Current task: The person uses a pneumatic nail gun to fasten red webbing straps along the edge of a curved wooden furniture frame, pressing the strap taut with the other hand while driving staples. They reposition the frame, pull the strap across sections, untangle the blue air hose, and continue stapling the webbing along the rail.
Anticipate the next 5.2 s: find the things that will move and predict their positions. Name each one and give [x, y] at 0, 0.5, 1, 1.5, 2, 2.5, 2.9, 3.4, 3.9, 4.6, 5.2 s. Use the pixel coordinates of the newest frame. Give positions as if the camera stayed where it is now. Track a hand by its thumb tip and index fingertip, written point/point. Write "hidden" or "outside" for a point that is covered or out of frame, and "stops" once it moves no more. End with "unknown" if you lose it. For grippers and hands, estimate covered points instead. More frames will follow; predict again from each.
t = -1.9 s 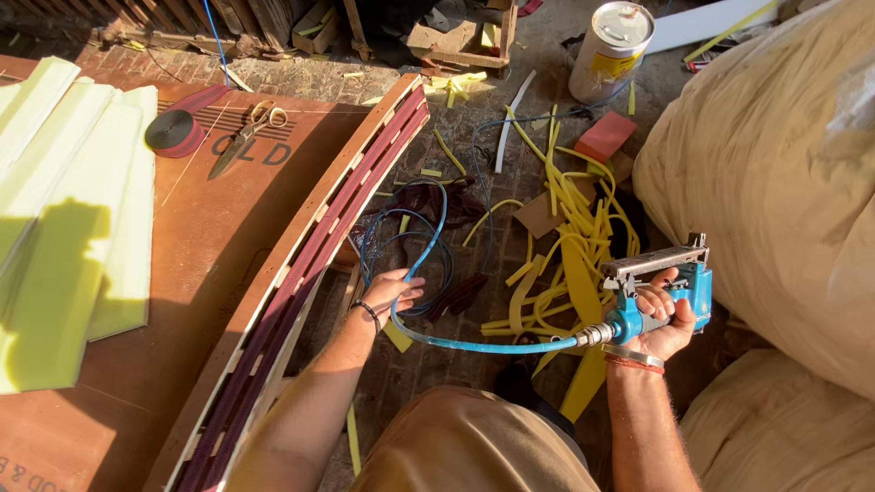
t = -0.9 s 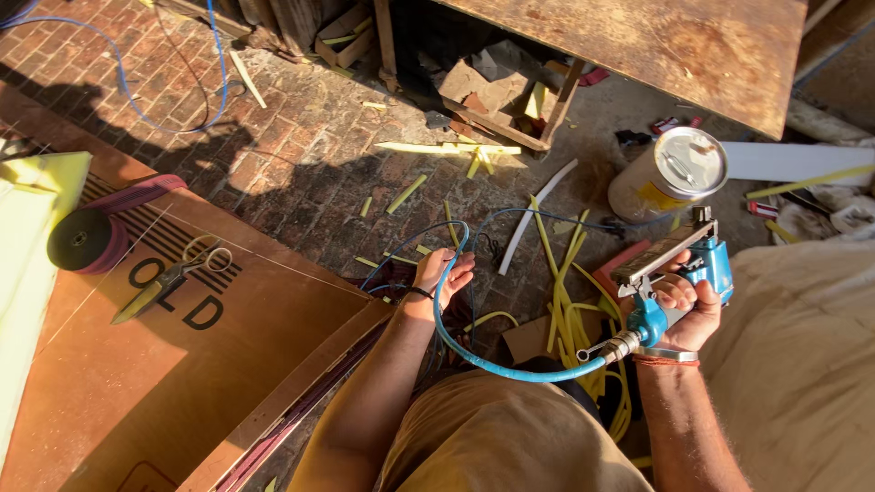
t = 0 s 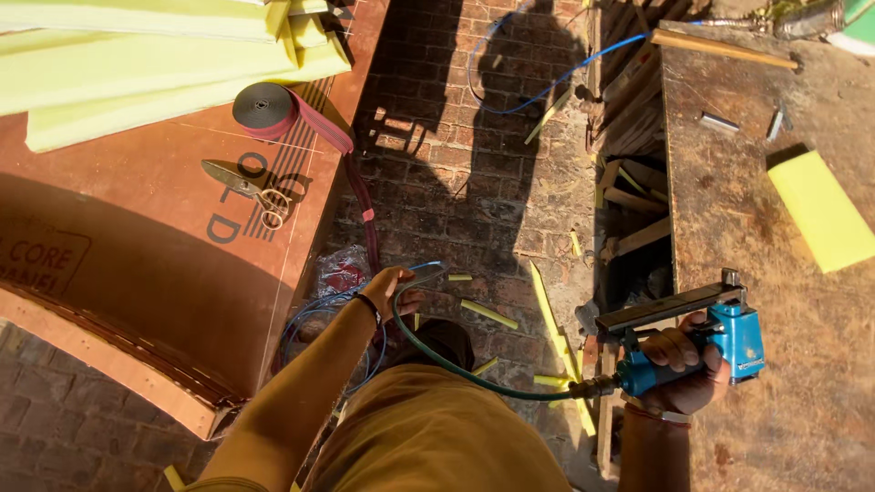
blue pneumatic staple gun: [686, 344] [579, 77] outside outside outside outside outside stops
blue air hose: [431, 353] [471, 235] [432, 151] [459, 82] outside outside outside stops
roll of red webbing strap: [267, 109] [267, 109] [250, 120] [320, 76] outside outside outside outside outside outside outside
left hand: [413, 266]/[418, 273] [320, 137]/[285, 141] [287, 119]/[219, 130] [334, 76]/[308, 97] outside outside outside outside outside outside outside
right hand: [715, 353]/[699, 333] [578, 87]/[562, 81] outside outside outside outside outside outside outside outside outside

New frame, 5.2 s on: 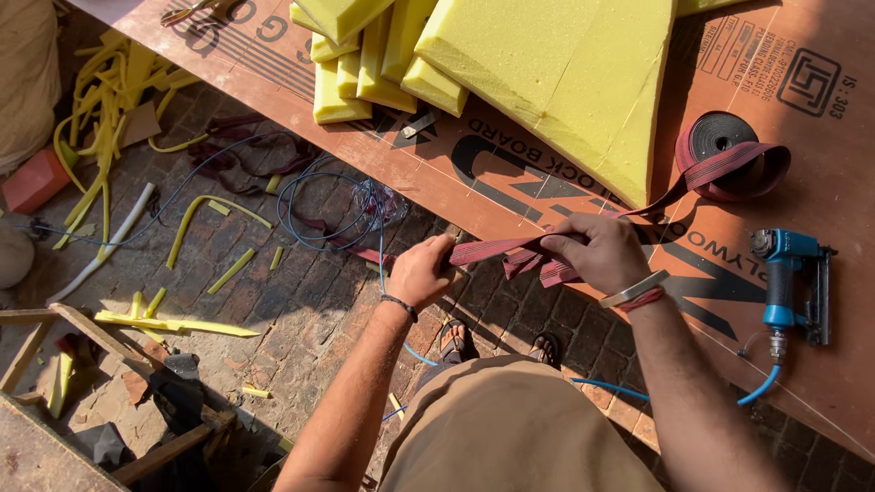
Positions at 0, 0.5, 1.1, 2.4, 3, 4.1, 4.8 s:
roll of red webbing strap: [670, 191] [613, 209] [587, 235] [628, 214] [623, 214] [613, 208] [562, 214]
left hand: [446, 264]/[450, 250] [422, 240]/[427, 243] [470, 323]/[459, 320] [465, 299]/[452, 299] [461, 312]/[448, 312] [418, 287]/[430, 291] [357, 359]/[360, 345]
right hand: [552, 243]/[557, 241] [615, 215]/[650, 167] [673, 177]/[672, 168] [762, 132]/[751, 127] [704, 148]/[734, 119] [487, 278]/[493, 277] [611, 85]/[606, 95]

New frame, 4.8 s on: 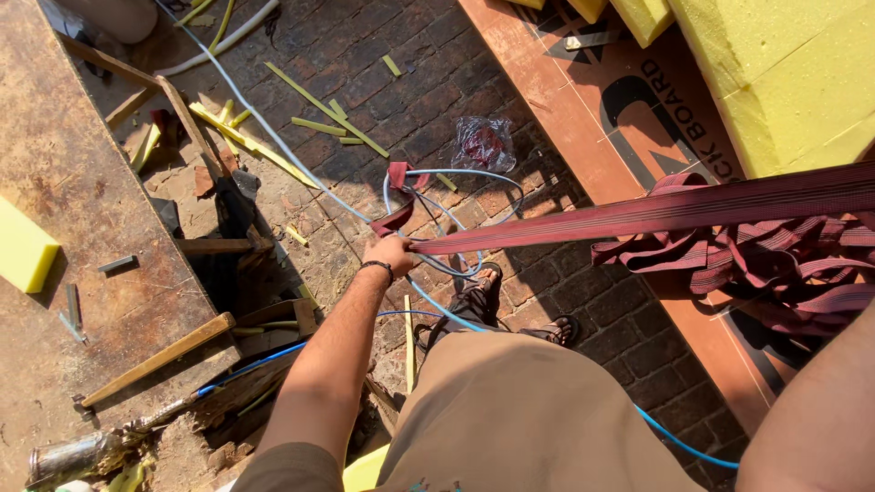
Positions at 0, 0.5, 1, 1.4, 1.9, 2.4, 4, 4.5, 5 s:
blue air hose: [444, 309] [444, 309] [444, 309] [444, 309] [493, 272] [504, 212] [499, 274] [527, 276] [561, 227]
roll of red webbing strap: [711, 225] [738, 236] [743, 254] [735, 245] [719, 246] [711, 229] [695, 237] [694, 240] [713, 240]
left hand: [410, 261]/[417, 250] [508, 244]/[492, 215] [459, 262]/[459, 261] [501, 232]/[502, 223] [461, 227]/[444, 226] [234, 193]/[227, 152] unknown
right hand: outside [635, 184]/[621, 204] outside [504, 249]/[503, 235] [506, 281]/[509, 271] [532, 231]/[546, 234] [525, 292]/[520, 287] [558, 297]/[547, 287] [582, 251]/[584, 251]

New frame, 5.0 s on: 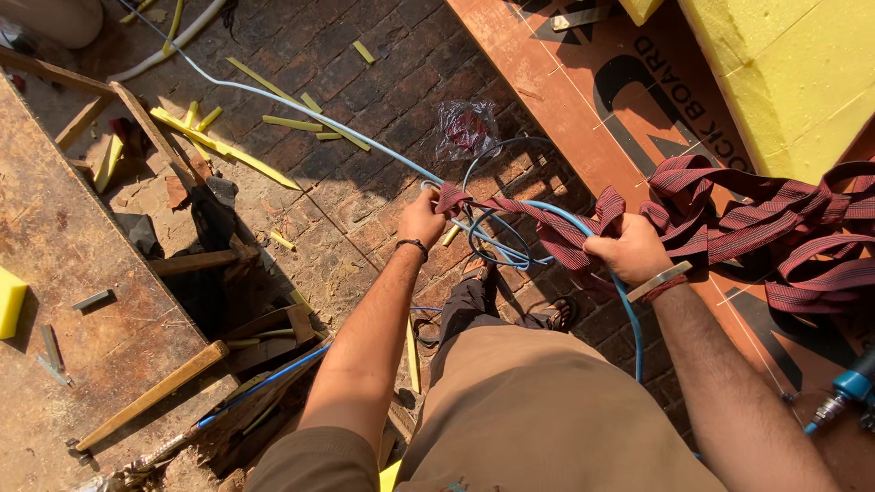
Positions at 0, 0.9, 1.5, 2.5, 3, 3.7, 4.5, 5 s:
blue pneumatic staple gun: [856, 385] [856, 385] [856, 385] [856, 385] [856, 385] [856, 385] [861, 354] [860, 343]
blue air hose: [554, 212] [490, 270] [525, 259] [558, 364] stops
roll of red webbing strap: [718, 225] [706, 228] [733, 226] outside outside outside outside outside
left hand: [451, 210]/[443, 202] [317, 4]/outside [461, 263]/[464, 253] [466, 218]/[471, 205] [834, 314]/outside [851, 291]/[874, 289] [844, 250]/[868, 235] [630, 277]/[598, 241]
right hand: [584, 247]/[586, 246] [526, 299]/[534, 286] [602, 243]/[602, 237] outside outside outside [814, 365]/[863, 363] [800, 361]/outside

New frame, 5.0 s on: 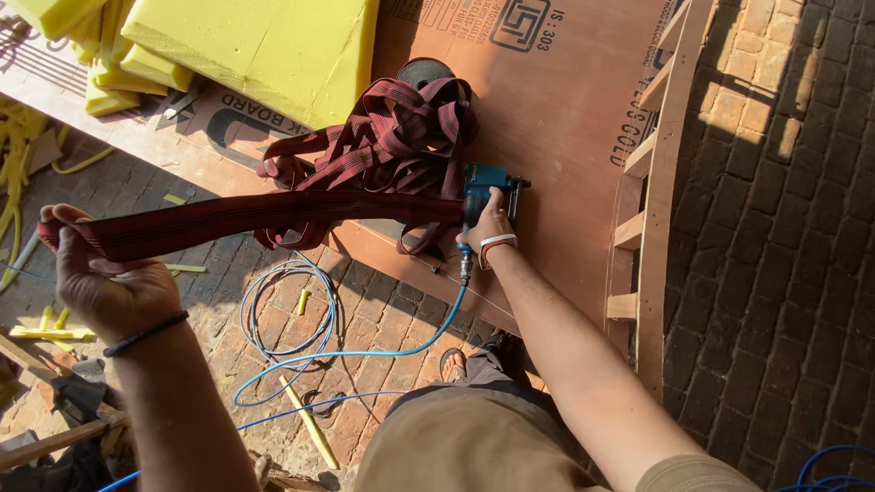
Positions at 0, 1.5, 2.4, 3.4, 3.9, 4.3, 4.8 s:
blue pneumatic staple gun: [488, 202] outside outside outside outside outside outside
blue air hose: [369, 353] [807, 258] outside outside outside outside outside
roll of red webbing strap: [376, 164] [503, 143] outside outside outside outside outside
left hand: [61, 227]/[33, 217] [555, 194]/[555, 188] outside outside outside outside outside
right hand: [456, 237]/[494, 182] outside outside outside outside outside outside

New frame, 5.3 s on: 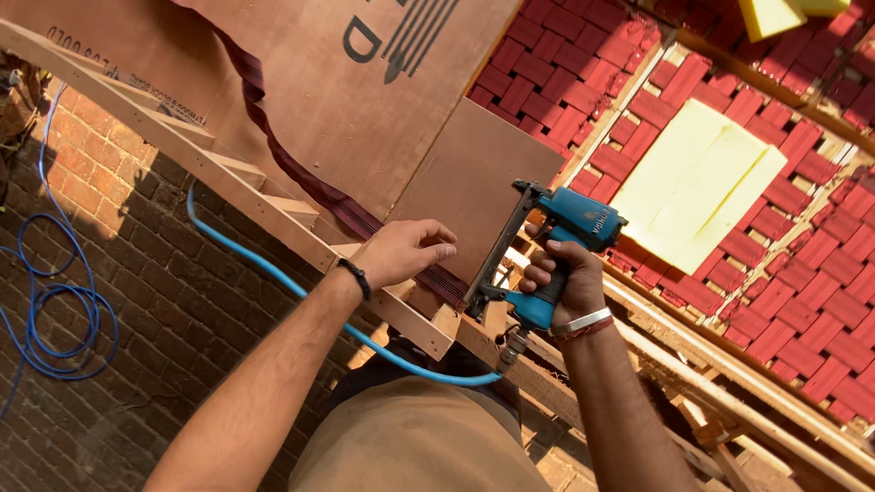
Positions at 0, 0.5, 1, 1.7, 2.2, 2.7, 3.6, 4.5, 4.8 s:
blue pneumatic staple gun: [550, 253] [385, 144] [29, 12] outside outside outside outside outside outside
blue air hose: [349, 329] [207, 290] [110, 305] outside outside outside outside outside outside
left hand: [452, 251]/[449, 243] [145, 302]/[170, 322] [28, 390]/[19, 397] outside outside outside outside outside outside
right hand: [551, 243]/[528, 231] [399, 130]/[378, 99] [23, 8]/outside outside outside outside outside outside outside

